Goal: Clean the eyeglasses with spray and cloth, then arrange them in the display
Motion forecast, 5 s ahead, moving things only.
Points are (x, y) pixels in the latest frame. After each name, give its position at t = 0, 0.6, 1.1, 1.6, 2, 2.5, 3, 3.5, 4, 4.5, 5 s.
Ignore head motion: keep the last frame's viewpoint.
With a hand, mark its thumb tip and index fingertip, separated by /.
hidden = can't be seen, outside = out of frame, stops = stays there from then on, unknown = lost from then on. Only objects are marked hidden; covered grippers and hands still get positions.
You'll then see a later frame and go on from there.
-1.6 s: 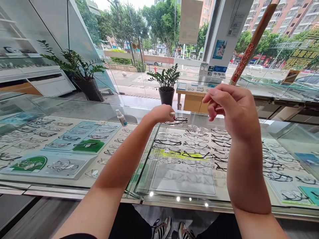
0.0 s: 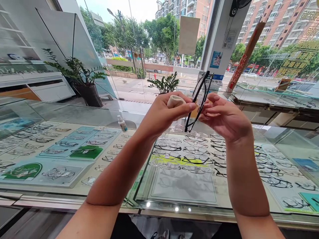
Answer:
black-framed eyeglasses: (197, 102) (197, 102) (196, 102) (196, 102) (196, 102) (194, 101) stops
left hand: (203, 109)/(189, 108) (200, 106)/(188, 108) (200, 106)/(187, 107) (200, 106)/(187, 106) (198, 106)/(187, 107) (196, 104)/(186, 105) (198, 105)/(186, 105) stops
right hand: (204, 113)/(214, 101) (200, 104)/(216, 102) (201, 103)/(215, 105) (202, 102)/(214, 107) (202, 107)/(213, 110) (205, 106)/(214, 109) (201, 105)/(209, 108) (195, 102)/(203, 104) (196, 102)/(202, 104) (195, 103)/(199, 100) (195, 106)/(198, 106)

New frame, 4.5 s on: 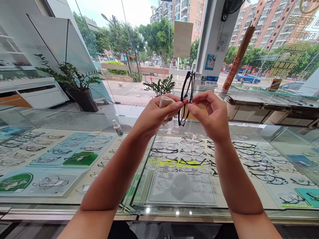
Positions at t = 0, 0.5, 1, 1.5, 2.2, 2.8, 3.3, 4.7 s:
black-framed eyeglasses: (186, 99) (186, 101) (184, 103) (182, 104) (186, 102) (177, 89) (183, 95) (194, 125)
beige cleaning cloth: (166, 102) (167, 103) (165, 102) (164, 104) (168, 105) (159, 98) (164, 103) (145, 141)
left hand: (190, 106)/(177, 107) (191, 108)/(178, 108) (186, 110)/(175, 110) (183, 112)/(176, 110) (190, 109)/(181, 109) (182, 97)/(173, 100) (184, 104)/(176, 104) (129, 127)/(113, 123)
right hand: (188, 106)/(192, 102) (189, 108)/(191, 108) (191, 109)/(193, 110) (214, 94)/(214, 93) (193, 105)/(199, 89) (202, 111)/(197, 93) (175, 116)/(177, 100) (190, 128)/(186, 127)

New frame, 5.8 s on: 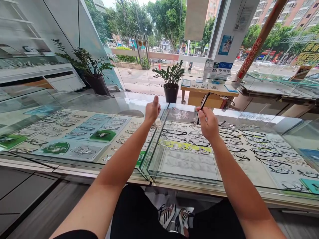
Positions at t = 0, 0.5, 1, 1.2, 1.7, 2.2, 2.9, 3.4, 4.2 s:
black-framed eyeglasses: (203, 108) (189, 116) (190, 115) (194, 112) (198, 111) stops
beige cleaning cloth: (158, 123) (158, 123) (158, 123) (158, 123) (158, 123) (158, 123) (158, 123) (157, 123) (158, 110)
small white spray bottle: (157, 108) (174, 115) (176, 115) (182, 118) (146, 101) (136, 108) stops
left hand: (157, 94)/(159, 108) (175, 103)/(174, 120) (178, 105)/(176, 122) (186, 114)/(176, 128) (151, 98)/(150, 102) (142, 112)/(138, 108) (155, 108)/(152, 104) (158, 123)/(153, 121) (155, 101)/(155, 104)
right hand: (200, 111)/(194, 110) (188, 116)/(183, 123) (190, 115)/(183, 121) (194, 110)/(187, 115) (198, 109)/(191, 112) stops

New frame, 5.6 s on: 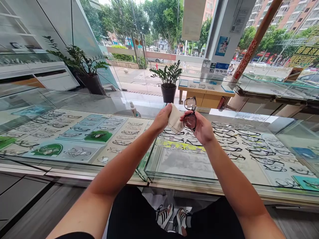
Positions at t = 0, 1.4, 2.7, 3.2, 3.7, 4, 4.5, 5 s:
black-framed eyeglasses: (190, 113) (188, 115) (196, 111) (198, 110) (196, 111) (193, 112) stops
beige cleaning cloth: (175, 119) (180, 125) (182, 122) (181, 113) (181, 111) (181, 111) (175, 111) (179, 114)
left hand: (172, 101)/(176, 110) (184, 111)/(179, 120) (180, 108)/(186, 116) (179, 112)/(181, 110) (182, 112)/(181, 112) (183, 110)/(182, 114) (183, 110)/(178, 112) (186, 115)/(187, 115)
right hand: (195, 110)/(185, 114) (192, 114)/(185, 121) (201, 108)/(191, 112) (201, 108)/(192, 110) (196, 111)/(187, 113) (192, 115)/(184, 116) (194, 111)/(186, 115) (191, 112)/(186, 118)

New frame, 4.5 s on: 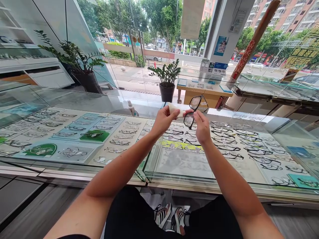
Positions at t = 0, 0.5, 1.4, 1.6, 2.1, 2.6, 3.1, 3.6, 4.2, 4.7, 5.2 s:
black-framed eyeglasses: (193, 112) (191, 113) (193, 111) (194, 111) (190, 112) (189, 111) (185, 106) (184, 106) (193, 116) (193, 114) (190, 113)
beige cleaning cloth: (175, 110) (179, 114) (185, 119) (185, 119) (185, 121) (183, 118) (182, 115) (181, 113) (184, 120) stops
left hand: (182, 109)/(178, 112) (185, 114)/(186, 114) (188, 118)/(186, 112) (188, 116)/(185, 112) (188, 117)/(187, 123) (189, 121)/(190, 118) (187, 117)/(185, 114) (186, 114)/(181, 114) (187, 126)/(180, 125) (188, 124)/(186, 113) (188, 118)/(188, 117)
right hand: (194, 111)/(185, 114) (191, 112)/(186, 118) (193, 110)/(188, 113) (193, 110)/(188, 114) (192, 112)/(183, 114) (191, 112)/(182, 113) (190, 110)/(191, 122) (189, 113)/(190, 122) (192, 116)/(192, 121) (197, 115)/(199, 122) (188, 112)/(187, 113)

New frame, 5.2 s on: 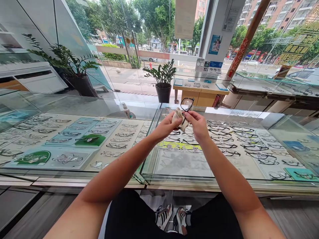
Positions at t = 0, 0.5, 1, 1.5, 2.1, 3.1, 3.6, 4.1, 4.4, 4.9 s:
black-framed eyeglasses: (185, 113) (184, 113) (183, 112) (183, 114) (185, 112) (184, 112) (181, 113) (183, 114) (180, 120) (180, 121)
beige cleaning cloth: (180, 119) (180, 120) (180, 120) (176, 119) (180, 119) (179, 119) (173, 117) (170, 111) (174, 111) (172, 113)
left hand: (183, 118)/(184, 117) (179, 114)/(183, 121) (186, 122)/(182, 124) (183, 116)/(181, 120) (184, 124)/(185, 121) (186, 127)/(183, 124) (180, 113)/(182, 117) (170, 104)/(174, 112) (175, 110)/(177, 116) (175, 111)/(177, 111)
right hand: (183, 113)/(183, 114) (184, 113)/(183, 114) (184, 113)/(181, 113) (182, 115)/(179, 119) (185, 112)/(183, 115) (184, 112)/(181, 115) (181, 115)/(177, 118) (184, 113)/(181, 118) (178, 119)/(176, 122) (180, 118)/(177, 123)

